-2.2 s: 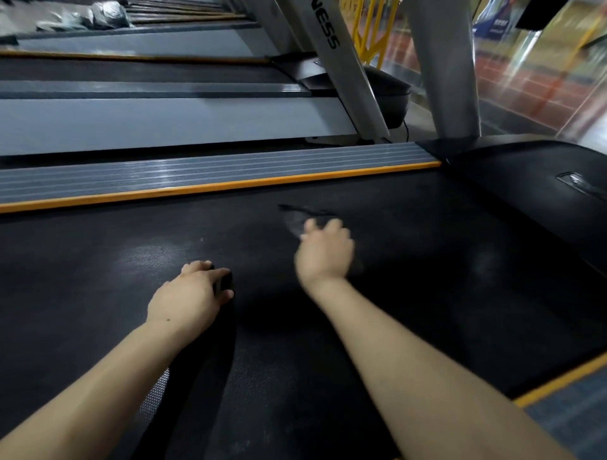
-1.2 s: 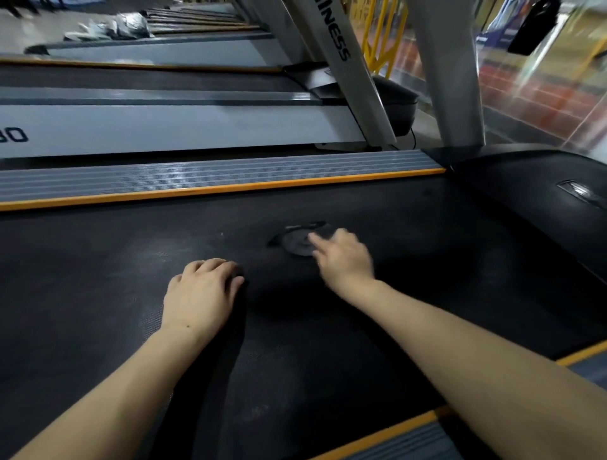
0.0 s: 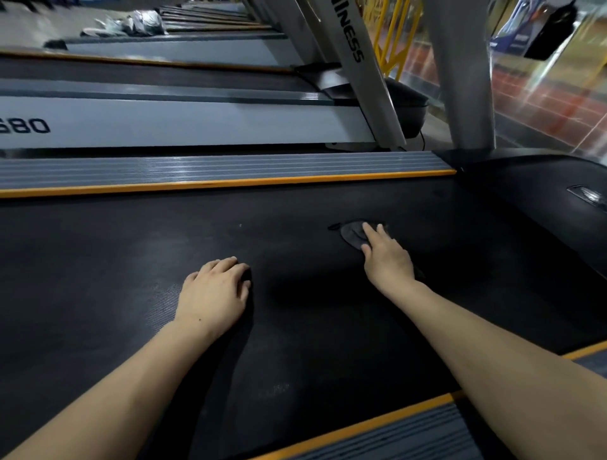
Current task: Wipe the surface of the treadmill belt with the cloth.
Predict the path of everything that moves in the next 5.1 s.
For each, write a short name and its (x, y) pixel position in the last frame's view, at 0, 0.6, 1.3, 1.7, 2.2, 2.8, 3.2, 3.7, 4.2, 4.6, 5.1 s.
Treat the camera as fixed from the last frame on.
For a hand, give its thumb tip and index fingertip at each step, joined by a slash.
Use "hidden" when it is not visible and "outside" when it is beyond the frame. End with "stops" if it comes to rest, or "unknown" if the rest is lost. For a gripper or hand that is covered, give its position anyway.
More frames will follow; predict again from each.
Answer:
dark gray cloth: (362, 236) (350, 239) (401, 244) (273, 273) (377, 266) (401, 267) (284, 300) (300, 306) (396, 309) (380, 323) (290, 355)
left hand: (247, 278)/(247, 265) (244, 285)/(244, 265) (251, 300)/(245, 287) (249, 317)/(239, 304) (257, 340)/(240, 305) (264, 359)/(241, 307) (259, 355)/(235, 309) (245, 361)/(232, 335) (237, 379)/(231, 360) (246, 392)/(241, 376) (232, 388)/(223, 369)
right hand: (366, 244)/(368, 224) (362, 251)/(350, 232) (410, 263)/(401, 238) (284, 292)/(268, 263) (378, 283)/(371, 254) (412, 286)/(403, 262) (308, 328)/(286, 290) (316, 331)/(301, 299) (396, 336)/(384, 303) (407, 352)/(381, 307) (314, 383)/(283, 340)

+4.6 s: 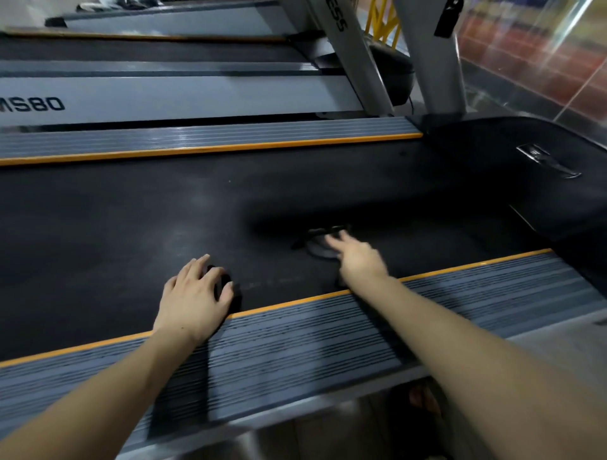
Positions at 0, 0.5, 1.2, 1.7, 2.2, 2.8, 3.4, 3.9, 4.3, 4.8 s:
dark gray cloth: (327, 245) (260, 263) (293, 254) (269, 266) (207, 257) (178, 252) (184, 251) (219, 203) (228, 167) (150, 171)
left hand: (228, 282)/(226, 276) (219, 279)/(214, 272) (214, 281)/(211, 274) (210, 281)/(205, 275) (170, 276)/(171, 265) (107, 266)/(112, 256) (123, 265)/(130, 254) (146, 216)/(150, 202) (145, 198)/(148, 188) (127, 196)/(134, 186)
right hand: (345, 264)/(329, 234) (276, 280)/(255, 254) (309, 268)/(293, 246) (282, 273)/(267, 257) (217, 261)/(205, 246) (185, 261)/(186, 244) (183, 259)/(190, 240) (219, 203)/(225, 191) (229, 166)/(233, 157) (146, 175)/(146, 166)

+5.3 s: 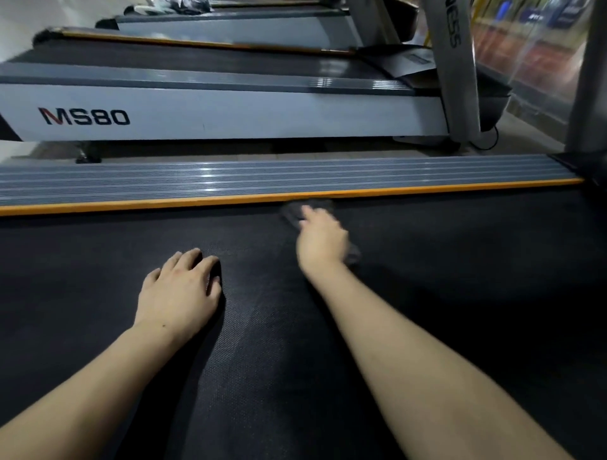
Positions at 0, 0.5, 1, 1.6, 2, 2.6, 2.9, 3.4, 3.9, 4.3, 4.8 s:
dark gray cloth: (311, 218) (381, 217) (276, 225) (232, 244) (332, 231) (386, 238) (216, 260) (336, 249) (383, 258) (228, 296) (259, 278)
left hand: (216, 277)/(216, 261) (200, 288)/(200, 267) (196, 289)/(195, 265) (207, 292)/(200, 273) (221, 295)/(217, 284) (221, 303)/(214, 286) (194, 315)/(189, 301) (203, 326)/(194, 303) (203, 333)/(200, 308) (178, 367)/(176, 324) (229, 376)/(224, 343)
right hand: (306, 222)/(304, 218) (389, 221)/(386, 210) (288, 229)/(278, 217) (243, 246)/(233, 230) (332, 239)/(329, 226) (383, 247)/(383, 232) (220, 270)/(210, 250) (334, 263)/(338, 251) (396, 269)/(394, 249) (246, 312)/(228, 286) (273, 296)/(260, 274)

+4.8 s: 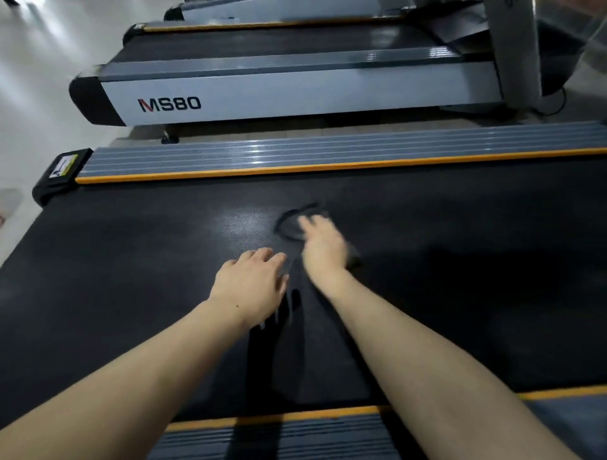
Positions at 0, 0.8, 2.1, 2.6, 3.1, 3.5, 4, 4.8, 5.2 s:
dark gray cloth: (305, 226) (296, 235) (278, 259) (359, 247) (426, 251) (327, 273) (303, 267) (303, 285) (299, 234)
left hand: (287, 273)/(283, 259) (293, 325)/(278, 277) (282, 330)/(267, 281) (283, 336)/(269, 280) (283, 332)/(268, 280) (282, 332)/(268, 280) (281, 331)/(268, 280) (270, 345)/(250, 289) (270, 345)/(252, 287)
right hand: (315, 239)/(306, 224) (307, 249)/(295, 228) (286, 268)/(277, 250) (356, 259)/(357, 242) (435, 265)/(435, 245) (350, 286)/(333, 265) (318, 290)/(308, 264) (305, 293)/(302, 277) (300, 237)/(302, 217)

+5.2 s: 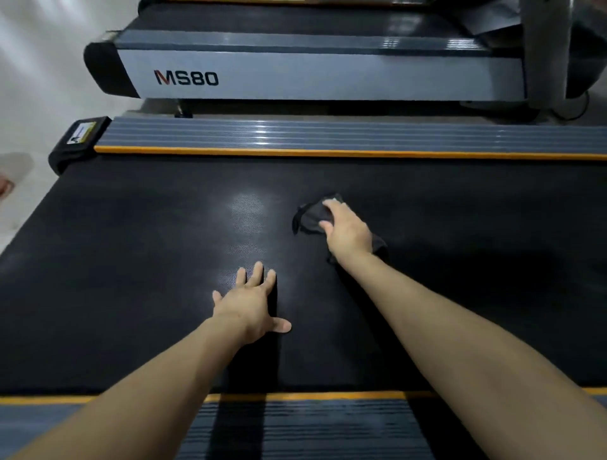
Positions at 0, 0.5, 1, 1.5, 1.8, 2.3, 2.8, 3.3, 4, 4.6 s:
dark gray cloth: (322, 219) (320, 284) (321, 291) (333, 251) (369, 288) (383, 306) (430, 300) (336, 274) (350, 287) (309, 310)
left hand: (291, 326)/(273, 268) (290, 325)/(272, 267) (290, 325)/(272, 267) (289, 308)/(277, 270) (308, 289)/(305, 270) (319, 303)/(312, 275) (318, 306)/(314, 273) (289, 321)/(287, 287) (283, 336)/(276, 300) (281, 349)/(272, 319)
right hand: (323, 222)/(326, 202) (324, 298)/(320, 272) (323, 304)/(318, 279) (337, 258)/(337, 237) (382, 299)/(371, 277) (397, 315)/(384, 293) (441, 308)/(434, 282) (343, 277)/(339, 254) (362, 295)/(355, 270) (324, 315)/(317, 289)

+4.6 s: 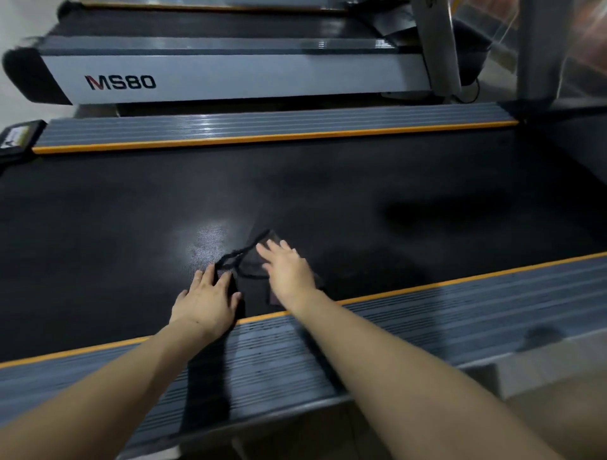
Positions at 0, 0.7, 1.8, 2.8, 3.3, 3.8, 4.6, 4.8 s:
dark gray cloth: (259, 259) (271, 268) (373, 271) (336, 277) (267, 285) (240, 286) (235, 280) (217, 267)
left hand: (238, 290)/(229, 271) (236, 287)/(232, 267) (251, 298)/(250, 276) (232, 308)/(223, 296) (203, 312)/(196, 296) (186, 306)/(179, 292) (159, 295)/(154, 281) (153, 284)/(150, 272)
right hand: (271, 260)/(263, 242) (283, 271)/(271, 254) (393, 276)/(371, 270) (331, 277)/(330, 266) (256, 284)/(255, 272) (241, 279)/(241, 259) (231, 286)/(226, 262) (213, 271)/(213, 247)

